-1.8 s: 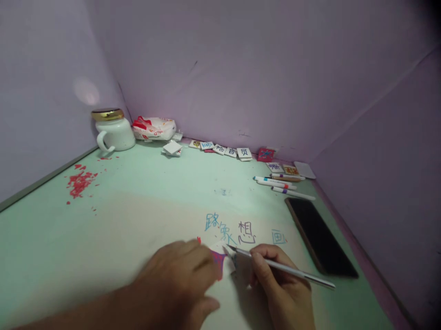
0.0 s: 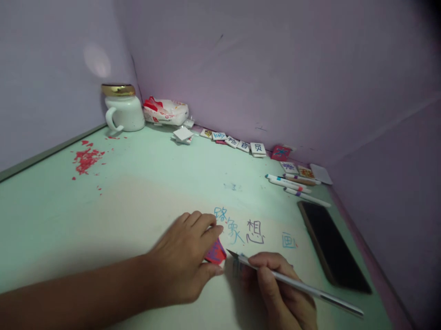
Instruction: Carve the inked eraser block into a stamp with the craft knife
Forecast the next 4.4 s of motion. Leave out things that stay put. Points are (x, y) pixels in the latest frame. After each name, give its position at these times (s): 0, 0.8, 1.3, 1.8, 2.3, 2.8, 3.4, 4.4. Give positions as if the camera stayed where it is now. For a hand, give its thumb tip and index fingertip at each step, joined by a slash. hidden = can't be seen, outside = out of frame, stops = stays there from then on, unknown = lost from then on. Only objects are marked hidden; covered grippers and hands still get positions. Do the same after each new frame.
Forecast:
silver craft knife: (292, 281) (282, 277) (281, 281) (284, 281) (277, 288) (265, 296) (262, 283) (263, 284)
left hand: (216, 263)/(226, 233) (217, 262)/(224, 242) (216, 260)/(225, 241) (216, 260)/(225, 238) (216, 260)/(225, 236) (216, 258)/(226, 237) (214, 260)/(223, 241) (214, 259)/(225, 242)
right hand: (261, 263)/(248, 270) (252, 260)/(239, 269) (248, 260)/(237, 269) (250, 262)/(239, 272) (250, 269)/(246, 261) (271, 303)/(245, 266) (257, 279)/(244, 274) (247, 269)/(244, 270)

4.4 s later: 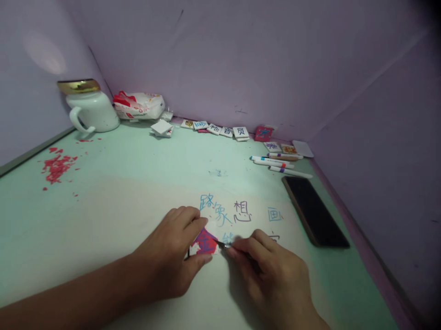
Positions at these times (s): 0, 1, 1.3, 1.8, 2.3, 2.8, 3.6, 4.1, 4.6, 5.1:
silver craft knife: (249, 258) (252, 262) (250, 260) (250, 263) (251, 265) (251, 268) (259, 256) (296, 264) (280, 271) (279, 268)
left hand: (201, 245)/(211, 227) (201, 246)/(207, 230) (203, 248)/(205, 233) (205, 245)/(206, 229) (205, 248)/(206, 234) (207, 247)/(203, 240) (205, 249)/(208, 236) (205, 252)/(212, 233) (206, 252)/(215, 231) (209, 254)/(216, 231)
right hand: (234, 248)/(232, 249) (234, 252)/(238, 267) (233, 248)/(235, 262) (234, 252)/(239, 268) (233, 253)/(239, 269) (232, 252)/(236, 268) (250, 239)/(249, 245) (249, 256)/(249, 253) (241, 253)/(231, 258) unknown

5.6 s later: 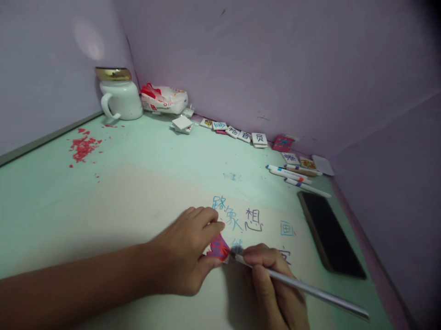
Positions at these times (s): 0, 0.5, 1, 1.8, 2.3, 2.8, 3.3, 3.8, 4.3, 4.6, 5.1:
silver craft knife: (295, 283) (291, 289) (293, 294) (276, 286) (265, 262) (248, 260) (245, 257) (248, 261) (254, 263) (262, 269) (264, 271)
left hand: (216, 256)/(228, 233) (215, 255)/(227, 236) (217, 255)/(228, 236) (211, 249)/(224, 235) stops
right hand: (257, 266)/(247, 267) (250, 267)/(241, 269) (251, 268)/(244, 279) (269, 276)/(258, 253) (269, 271)/(255, 254) (274, 269)/(249, 262) (271, 269)/(248, 261) (255, 261)/(246, 265) (251, 260)/(242, 260) (250, 258)/(244, 262) (248, 258)/(247, 270)

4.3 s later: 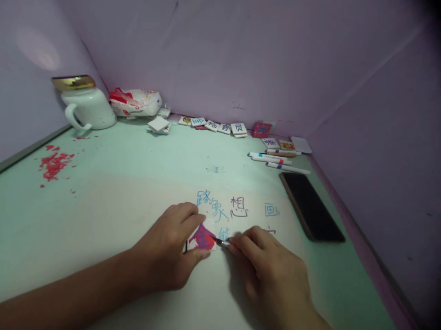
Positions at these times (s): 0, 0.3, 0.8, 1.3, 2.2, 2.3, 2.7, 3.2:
silver craft knife: (240, 248) (247, 253) (249, 254) (249, 255) (246, 264) (247, 266) (241, 264) (234, 246)
right hand: (237, 246)/(230, 248) (235, 244)/(232, 250) (233, 244)/(235, 256) (235, 245)/(232, 251) (232, 249)/(235, 266) (231, 250)/(232, 265) (231, 253)/(231, 267) (231, 241)/(241, 257)

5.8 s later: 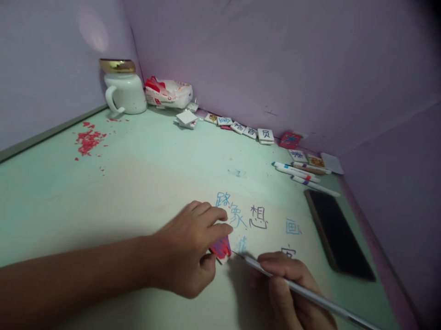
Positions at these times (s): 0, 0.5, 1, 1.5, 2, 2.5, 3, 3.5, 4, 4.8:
silver craft knife: hidden (300, 293) (301, 290) (308, 285) (312, 284) (310, 287) (304, 288) (307, 289) (320, 285) (305, 281)
left hand: (204, 255)/(231, 239) (205, 256)/(232, 239) (205, 255)/(232, 238) (206, 255)/(232, 237) (213, 250)/(232, 233) (221, 248)/(234, 228) (221, 250)/(233, 229) (219, 250)/(233, 229) (220, 250)/(234, 229) (220, 251)/(231, 232)

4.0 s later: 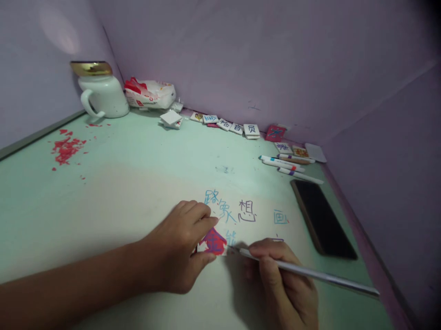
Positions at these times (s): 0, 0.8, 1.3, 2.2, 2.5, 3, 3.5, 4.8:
silver craft knife: (300, 270) (288, 268) (298, 263) (275, 264) (266, 261) (265, 259) (241, 260) (251, 254)
red and purple inked eraser block: (213, 241) (213, 242) (213, 241) (209, 236) (208, 234) (209, 235) (208, 234) (202, 252)
left hand: (209, 248)/(222, 226) (209, 249)/(220, 229) (208, 248)/(220, 227) (207, 249)/(212, 220) (210, 253)/(211, 218) (206, 253)/(211, 220) (204, 250)/(208, 227) (203, 262)/(210, 237)
right hand: (263, 256)/(249, 260) (251, 256)/(241, 261) (263, 253)/(252, 264) (253, 248)/(245, 238) (250, 246)/(241, 234) (250, 247)/(242, 234) (253, 254)/(240, 239) (244, 249)/(236, 241)

